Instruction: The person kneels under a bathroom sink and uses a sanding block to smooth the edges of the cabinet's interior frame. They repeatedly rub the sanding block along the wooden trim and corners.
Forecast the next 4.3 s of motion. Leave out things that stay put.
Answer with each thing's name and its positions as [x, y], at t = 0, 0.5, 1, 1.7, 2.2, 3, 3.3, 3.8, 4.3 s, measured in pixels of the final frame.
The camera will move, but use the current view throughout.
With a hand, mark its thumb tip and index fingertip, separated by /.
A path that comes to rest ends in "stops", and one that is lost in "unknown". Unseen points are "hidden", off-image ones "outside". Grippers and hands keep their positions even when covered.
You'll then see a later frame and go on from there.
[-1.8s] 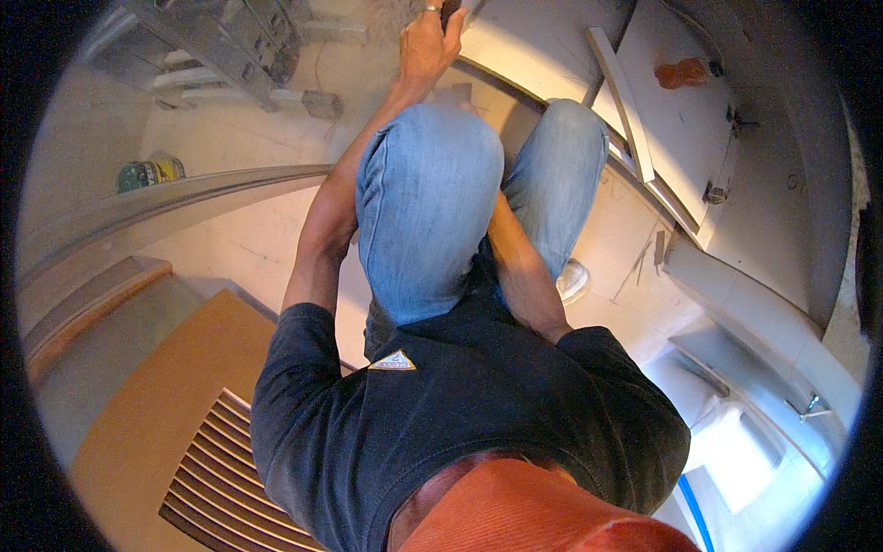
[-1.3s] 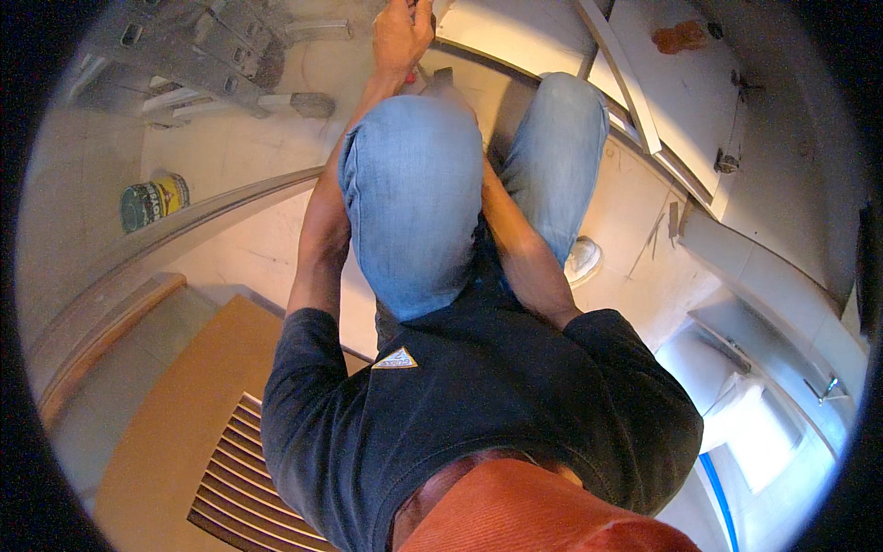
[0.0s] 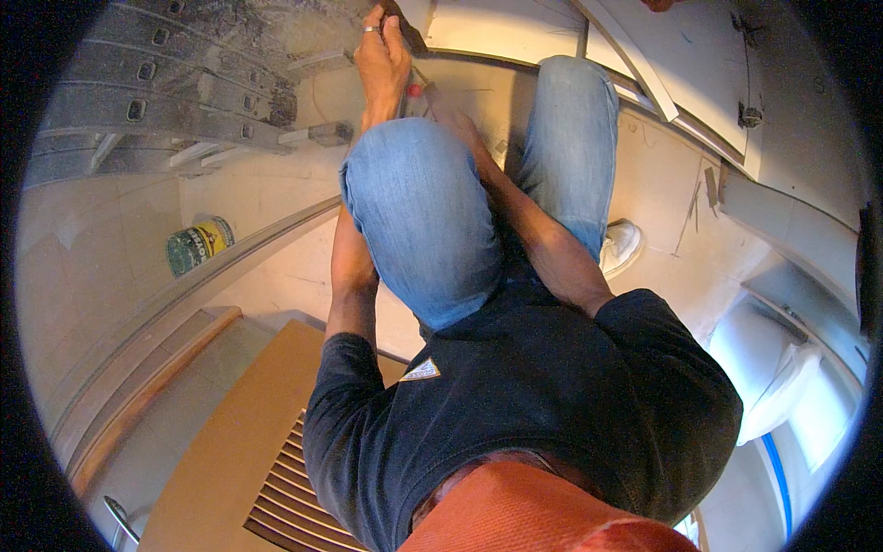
small dark flat scraper blade: [429, 94] [429, 96] [431, 92] [434, 86] [433, 87] [415, 23] [412, 19] [413, 13] hidden
left hand: [392, 19]/[378, 8] [389, 21]/[381, 9] [404, 7]/outside [402, 3]/outside [403, 1]/outside [410, 36]/[388, 12] [406, 32]/[388, 12] [410, 23]/[392, 10] [404, 21]/[391, 8]
right hand: [431, 121]/[431, 105] [430, 106]/[425, 114] [435, 98]/[431, 100] [442, 102]/[441, 99] [440, 101]/[442, 97] [407, 56]/[417, 23] [407, 53]/[416, 20] [410, 43]/[416, 11] [409, 44]/[416, 12]

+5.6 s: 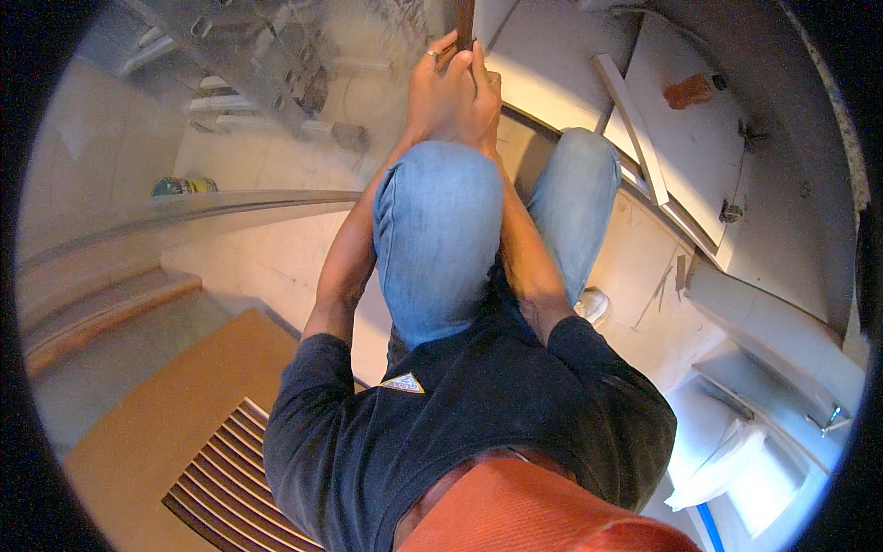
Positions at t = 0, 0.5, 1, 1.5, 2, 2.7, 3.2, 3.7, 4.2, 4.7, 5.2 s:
grey sanding block: hidden hidden hidden hidden hidden hidden [529, 158] [519, 118] [494, 97] [488, 101] [488, 113]
small dark flat scraper blade: hidden hidden [493, 91] [493, 98] [480, 109] [463, 124] [490, 117] [492, 90] [478, 69] hidden hidden
left hand: [468, 53]/[457, 36] [471, 47]/[455, 36] [480, 41]/[456, 24] [469, 75]/[453, 54] [462, 124]/[466, 116] [464, 152]/[462, 142] [471, 128]/[464, 115] [467, 124]/[453, 94] [482, 117]/[470, 71] [492, 115]/[476, 72] [474, 112]/[473, 80]
right hand: [460, 75]/[477, 48] [472, 63]/[488, 41] [483, 101]/[494, 83] [489, 109]/[494, 94] [476, 151]/[466, 156] [516, 158]/[497, 155] [473, 161]/[481, 149] [461, 116]/[482, 91] [461, 101]/[476, 79] [454, 94]/[463, 79] [450, 91]/[454, 83]

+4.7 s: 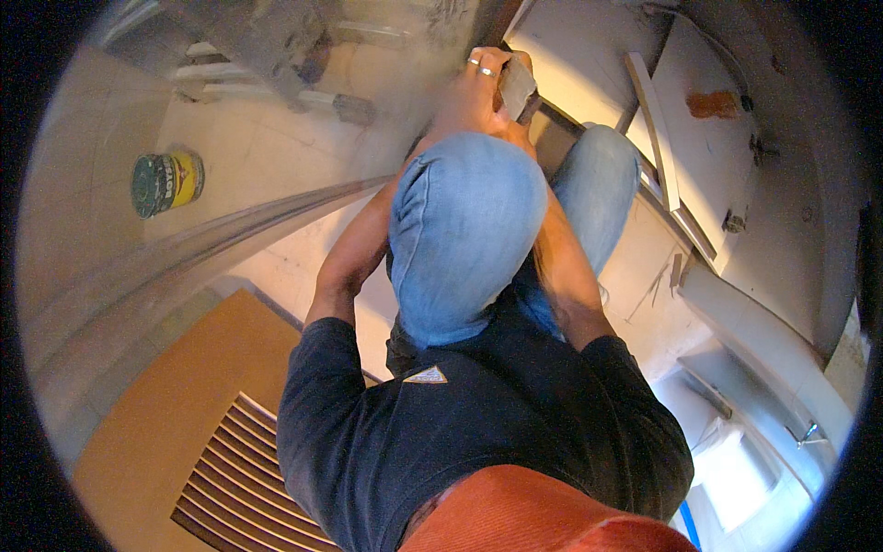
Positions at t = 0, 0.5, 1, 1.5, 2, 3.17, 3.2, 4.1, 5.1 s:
grey sanding block: [517, 88] [513, 100] [511, 96] [506, 106] [508, 106] [510, 112] [510, 109] [505, 99] [513, 99]
left hand: [520, 104]/[508, 56] [498, 97]/[501, 62] [500, 106]/[501, 60] [492, 94]/[498, 67] [494, 100]/[495, 69] [497, 98]/[504, 64] [496, 98]/[502, 63] [490, 106]/[495, 67] [497, 94]/[499, 61]
right hand: [481, 76]/[492, 61] [478, 73]/[483, 64] [490, 63]/[497, 67] [495, 68]/[495, 68] [497, 65]/[493, 62] [485, 71]/[492, 65] [484, 69]/[492, 63] [485, 64]/[490, 59] [494, 59]/[494, 58]

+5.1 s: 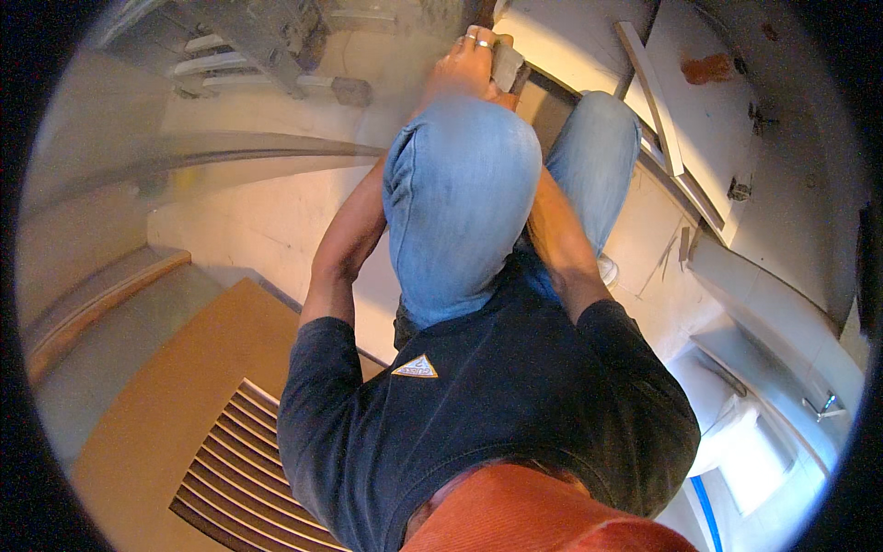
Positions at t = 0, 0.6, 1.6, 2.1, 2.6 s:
right hand: [486, 31]/[486, 31] [480, 41]/[486, 49] [476, 48]/[486, 49] [492, 37]/[473, 58] [499, 29]/[466, 54]

